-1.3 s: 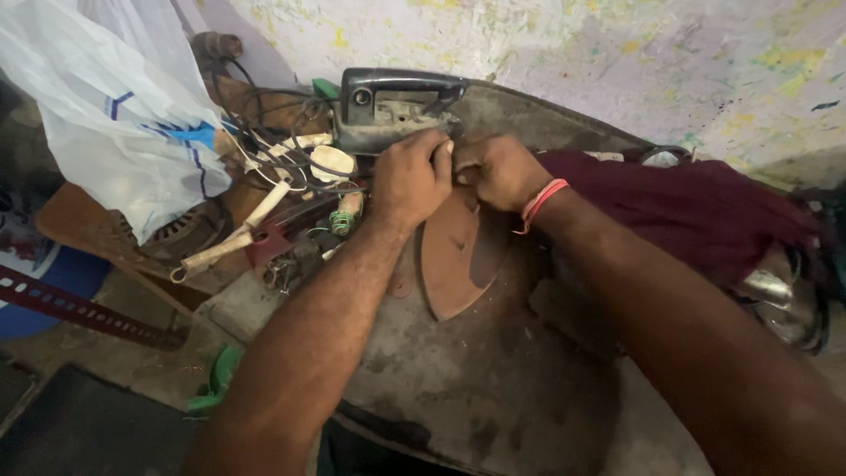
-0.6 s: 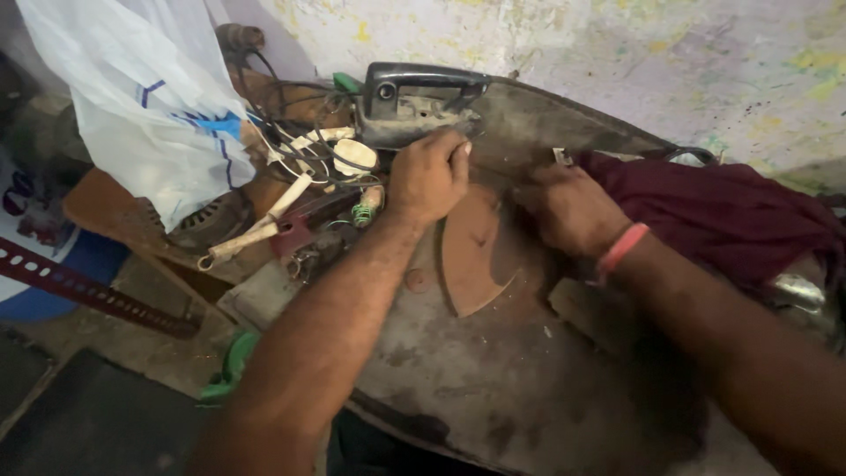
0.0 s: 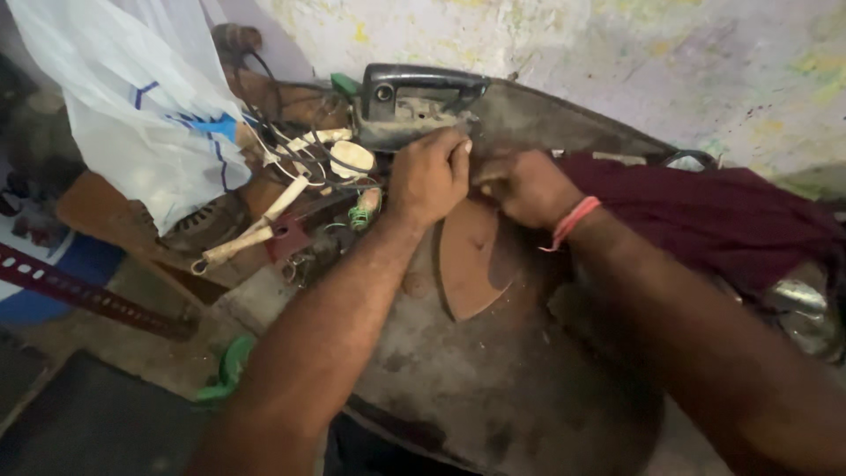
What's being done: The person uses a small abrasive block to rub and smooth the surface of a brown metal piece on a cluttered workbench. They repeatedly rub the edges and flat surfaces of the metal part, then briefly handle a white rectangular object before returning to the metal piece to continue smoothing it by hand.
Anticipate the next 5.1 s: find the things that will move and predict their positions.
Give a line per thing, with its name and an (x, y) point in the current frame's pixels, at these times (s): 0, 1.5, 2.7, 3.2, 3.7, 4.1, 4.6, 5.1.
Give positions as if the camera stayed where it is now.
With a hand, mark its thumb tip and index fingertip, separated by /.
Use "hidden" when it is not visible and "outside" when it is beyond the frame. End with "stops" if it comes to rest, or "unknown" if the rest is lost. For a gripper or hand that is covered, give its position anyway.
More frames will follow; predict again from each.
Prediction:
rusty brown iron soleplate: (478, 249) (483, 251) (487, 249) (488, 255) (489, 257) (498, 224) (485, 214) (485, 194)
maroon cloth: (698, 218) (706, 229) (728, 231) (704, 219) (712, 222) (717, 222) (733, 222) (725, 210)
left hand: (469, 141)/(468, 134) (474, 150)/(469, 149) (501, 173)/(500, 166) (520, 222)/(487, 205) (514, 217)/(480, 212) (509, 193)/(492, 180) (501, 191)/(473, 180) (469, 156)/(462, 73)
right hand: (491, 187)/(474, 176) (531, 236)/(517, 225) (603, 206)/(594, 193) (654, 177)/(655, 158) (656, 186)/(658, 170) (659, 186)/(660, 171) (678, 185)/(677, 170) (731, 169)/(732, 153)

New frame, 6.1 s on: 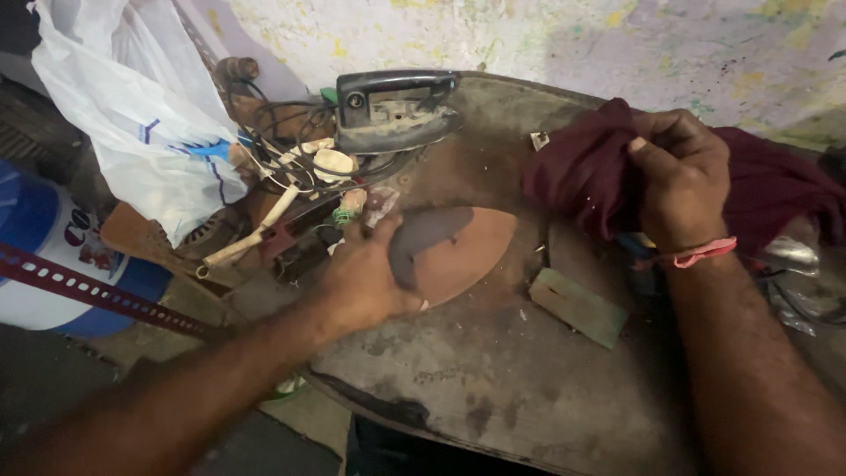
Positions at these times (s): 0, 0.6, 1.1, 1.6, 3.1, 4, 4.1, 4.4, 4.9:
rusty brown iron soleplate: (447, 250) (446, 230) (466, 219) (459, 214) (460, 221) (472, 190) stops
maroon cloth: (668, 178) (661, 176) (680, 170) (689, 180) (699, 179) (697, 181) stops
left hand: (422, 312)/(391, 212) (456, 292)/(383, 216) (494, 271)/(428, 220) (488, 265)/(419, 204) (488, 266)/(418, 202) (492, 255)/(423, 175) (489, 257)/(424, 175) (486, 256)/(420, 179) (489, 260)/(422, 183)
right hand: (634, 142)/(632, 126) (632, 141)/(627, 126) (603, 108)/(606, 97) (513, 228)/(494, 212) (488, 181)/(470, 179) (506, 212)/(484, 189) (501, 226)/(477, 199) (491, 236)/(469, 189) (499, 252)/(473, 216)

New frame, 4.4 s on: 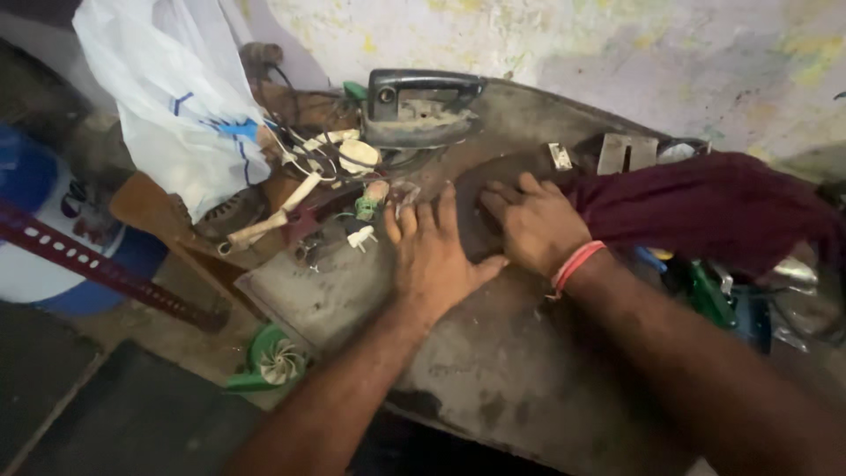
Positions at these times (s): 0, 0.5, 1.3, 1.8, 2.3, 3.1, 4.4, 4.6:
maroon cloth: (698, 208) (701, 209) (707, 210) (689, 208) (675, 207) (698, 205) (704, 208) (710, 212)
left hand: (497, 262)/(441, 181) (499, 265)/(441, 185) (508, 280)/(449, 175) (463, 229)/(428, 173) (458, 227)/(428, 173) (488, 246)/(433, 181) (490, 249)/(436, 180) (493, 254)/(436, 181)
right hand: (500, 242)/(483, 195) (509, 259)/(486, 222) (524, 234)/(504, 214) (521, 266)/(494, 249) (494, 291)/(467, 256) (515, 189)/(488, 161) (535, 205)/(517, 179) (531, 177)/(522, 151)

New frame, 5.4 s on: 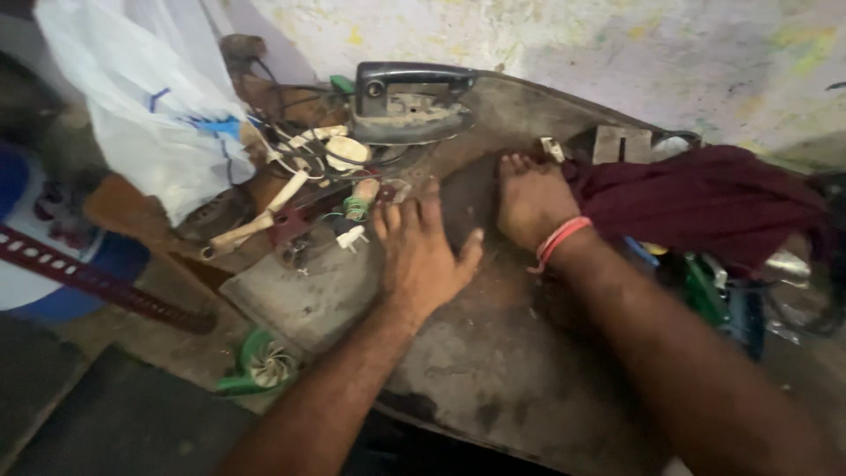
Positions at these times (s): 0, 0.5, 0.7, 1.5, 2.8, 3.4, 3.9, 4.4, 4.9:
rusty brown iron soleplate: (478, 201) (484, 194) (484, 195) (490, 199) (482, 190) (501, 181) stops
maroon cloth: (698, 205) (694, 201) (697, 142) (746, 185) stops
green-backed sandpaper piece: (589, 316) (589, 316) (589, 316) (579, 308) (540, 169) (473, 205) (478, 190) (479, 181) (478, 177)
left hand: (478, 235)/(427, 176) (459, 223)/(430, 174) (456, 226)/(429, 175) (490, 267)/(452, 176) (507, 129)/(490, 111) (481, 174)/(473, 161) (484, 217)/(481, 185) (502, 245)/(479, 174) (510, 258)/(483, 165)
right hand: (510, 193)/(509, 154) (550, 276)/(506, 245) (746, 171)/(740, 151) (576, 320)/(560, 282) (544, 141)/(546, 128) (511, 192)/(526, 149) (515, 202)/(537, 149) (521, 172)/(509, 147) (528, 191)/(523, 145)

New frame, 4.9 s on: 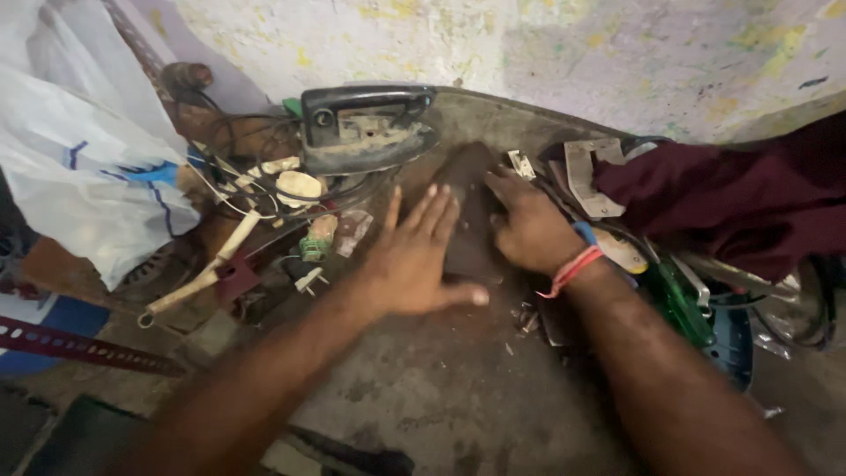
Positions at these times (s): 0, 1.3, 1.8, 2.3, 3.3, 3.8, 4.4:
green-backed sandpaper piece: (443, 209) (454, 188) (445, 187) (450, 191) (440, 247) stops
left hand: (481, 295)/(448, 196) (478, 298)/(458, 178) (473, 280)/(451, 175) (477, 296)/(450, 183) (458, 385)/(442, 240) stops
right hand: (497, 219)/(489, 172) (511, 221)/(490, 190) (510, 224)/(487, 193) (512, 222)/(492, 192) stops

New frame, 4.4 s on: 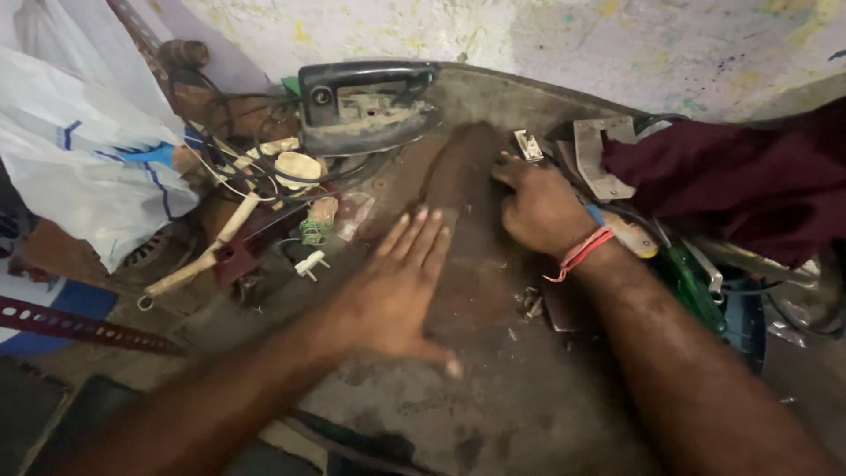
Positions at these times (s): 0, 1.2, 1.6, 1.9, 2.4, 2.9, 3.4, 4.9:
rusty brown iron soleplate: (467, 194) (463, 190) (468, 197) (468, 197) (468, 197) (476, 199) (468, 195) (442, 214)
green-backed sandpaper piece: (439, 222) (427, 218) (428, 193) (451, 203) (542, 189) (560, 205) (536, 211) (475, 182)
left hand: (458, 366)/(438, 222) (462, 307)/(431, 213) (397, 204)/(406, 196) (419, 187)/(428, 178) (477, 152)/(472, 94) (500, 210)/(504, 141) (491, 223)/(495, 132) (437, 147)/(441, 111)
right hand: (519, 197)/(497, 169) (517, 190)/(496, 160) (508, 168)/(505, 148) (503, 174)/(468, 166) (532, 155)/(528, 133) (548, 161)/(548, 148) (529, 165)/(535, 159) (462, 145)/(473, 128)

